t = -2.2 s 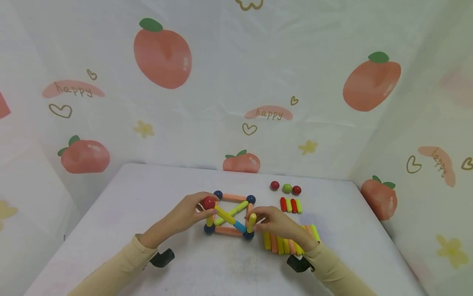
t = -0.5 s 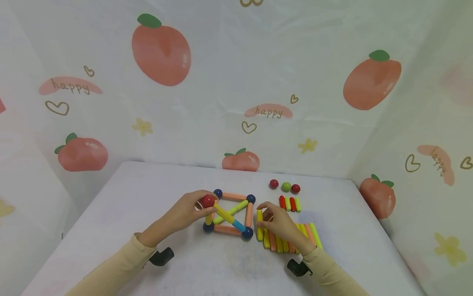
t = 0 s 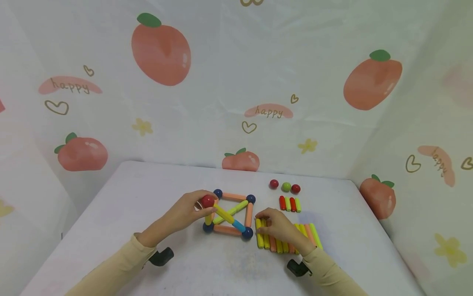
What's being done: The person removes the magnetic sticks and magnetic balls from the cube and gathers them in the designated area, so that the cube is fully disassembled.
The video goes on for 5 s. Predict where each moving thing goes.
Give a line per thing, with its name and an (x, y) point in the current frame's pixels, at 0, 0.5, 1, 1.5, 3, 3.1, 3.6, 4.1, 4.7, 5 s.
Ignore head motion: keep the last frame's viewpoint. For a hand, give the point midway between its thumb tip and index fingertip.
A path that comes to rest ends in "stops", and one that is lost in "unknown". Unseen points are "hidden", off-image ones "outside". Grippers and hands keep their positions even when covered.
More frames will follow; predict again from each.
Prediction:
red magnetic ball: (208, 201) (208, 201) (208, 201) (207, 201) (305, 190) stops
long yellow magnetic stick: (224, 213) (224, 213) (224, 213) hidden (223, 214) (223, 214) (223, 214) (222, 213) (231, 200) (247, 196)
right hand: (253, 225) (254, 226) (234, 204) (202, 205) (304, 190) (304, 189) (306, 179) (227, 218) (227, 209) (243, 198)

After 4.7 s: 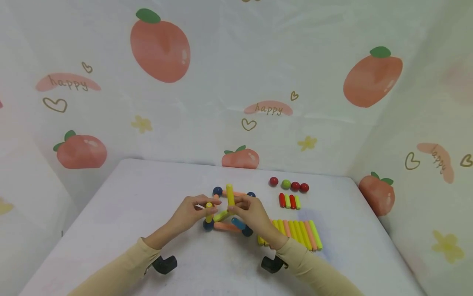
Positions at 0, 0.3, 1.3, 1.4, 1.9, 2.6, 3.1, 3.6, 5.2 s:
long yellow magnetic stick: (231, 198) (247, 193) (256, 227) (256, 228) (255, 231) stops
short blue magnetic stick: (238, 223) (238, 223) (238, 223) (238, 223) (238, 223) (238, 223) (238, 218) (251, 205) (303, 202)
left hand: (217, 207) (216, 211) (207, 228) stops
right hand: (227, 207) (243, 195) (251, 219) (251, 220) (249, 223) (231, 218) (233, 222) (247, 206) (297, 191)

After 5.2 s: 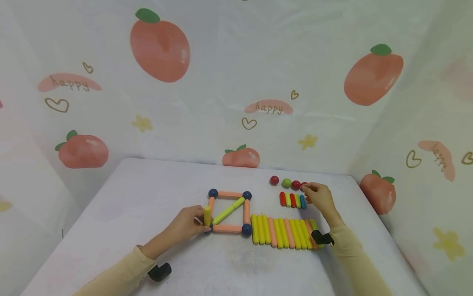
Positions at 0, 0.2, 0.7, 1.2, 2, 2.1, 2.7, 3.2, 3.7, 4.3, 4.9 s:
long yellow magnetic stick: (207, 216) (207, 216) (206, 216) (215, 205) (251, 224) (251, 225) (249, 227) (249, 228) (249, 229) hidden hidden
dark blue magnetic ball: (247, 229) (247, 229) hidden hidden (242, 230) (240, 230) (236, 231) (236, 231) (236, 231) (236, 229) (239, 224)
long orange magnetic stick: (227, 229) (227, 229) (227, 229) (227, 229) (222, 228) (220, 228) stops
dark blue magnetic ball: (208, 228) (209, 228) (208, 228) (208, 227) (203, 226) (201, 225) stops
left hand: (208, 227) (209, 228) (207, 220) (208, 221) (202, 221) (200, 221) stops
right hand: (297, 189) (261, 197) (202, 214) (212, 201) (245, 214) (246, 216) (243, 217) (242, 218) (243, 218) (231, 231) (233, 225)

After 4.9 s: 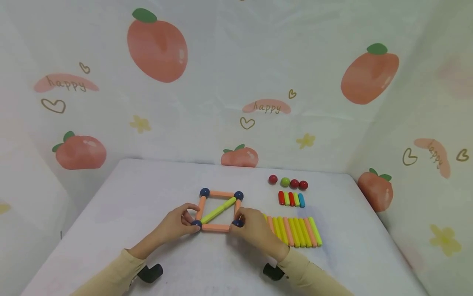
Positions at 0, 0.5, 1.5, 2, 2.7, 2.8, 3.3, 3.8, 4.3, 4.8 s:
dark blue magnetic ball: (238, 223) (311, 184) stops
right hand: (232, 224) (311, 181) (314, 185) (313, 185) (312, 185) (313, 185) (315, 184) (312, 169) (222, 212) (202, 228)

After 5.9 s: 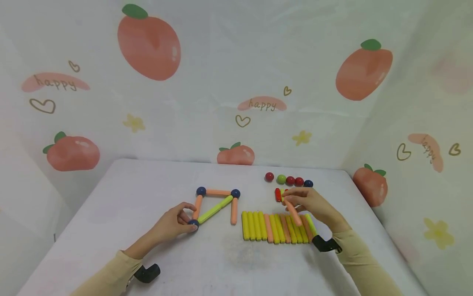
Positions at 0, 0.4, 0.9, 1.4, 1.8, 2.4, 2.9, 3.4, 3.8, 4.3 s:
long orange magnetic stick: (293, 212) (322, 218) (319, 226) stops
dark blue magnetic ball: (194, 224) (194, 224) (194, 224) (194, 224) (194, 224) (193, 226) (193, 226) (213, 229) (225, 223) (243, 199)
long orange magnetic stick: (197, 206) (197, 206) (197, 206) (197, 206) (197, 206) (197, 206) (198, 206) (200, 219) (205, 226) (205, 227)
magnetic stick-and-ball frame: (216, 209) (215, 209) (215, 209) (215, 209) (215, 209) (215, 210) (217, 208) (215, 203) (206, 208) (206, 208)
left hand: (193, 222) (193, 221) (193, 222) (193, 221) (193, 221) (189, 205) (201, 190) (188, 207) (182, 228) (182, 228)
right hand: (284, 198) (316, 205) (315, 214) (311, 215) (311, 216) (285, 205) (186, 230) (205, 234) (218, 228) (236, 201)

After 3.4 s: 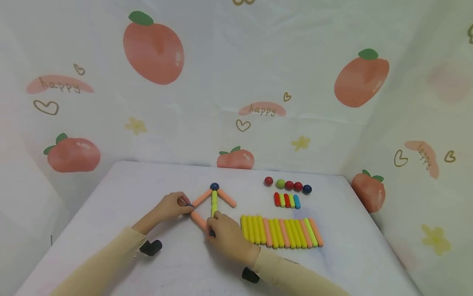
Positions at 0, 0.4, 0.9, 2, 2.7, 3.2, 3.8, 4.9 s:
dark blue magnetic ball: (212, 232) (224, 226) (242, 202) (319, 191) stops
long orange magnetic stick: (200, 221) (205, 229) (204, 230) (204, 230) (204, 230) (204, 230) (204, 230) (253, 214)
magnetic stick-and-ball frame: (214, 206) (205, 211) stops
left hand: (188, 209) (182, 230) stops
right hand: (204, 237) (217, 231) (236, 204) (319, 189) (318, 190) (328, 173) (203, 221) (246, 203)

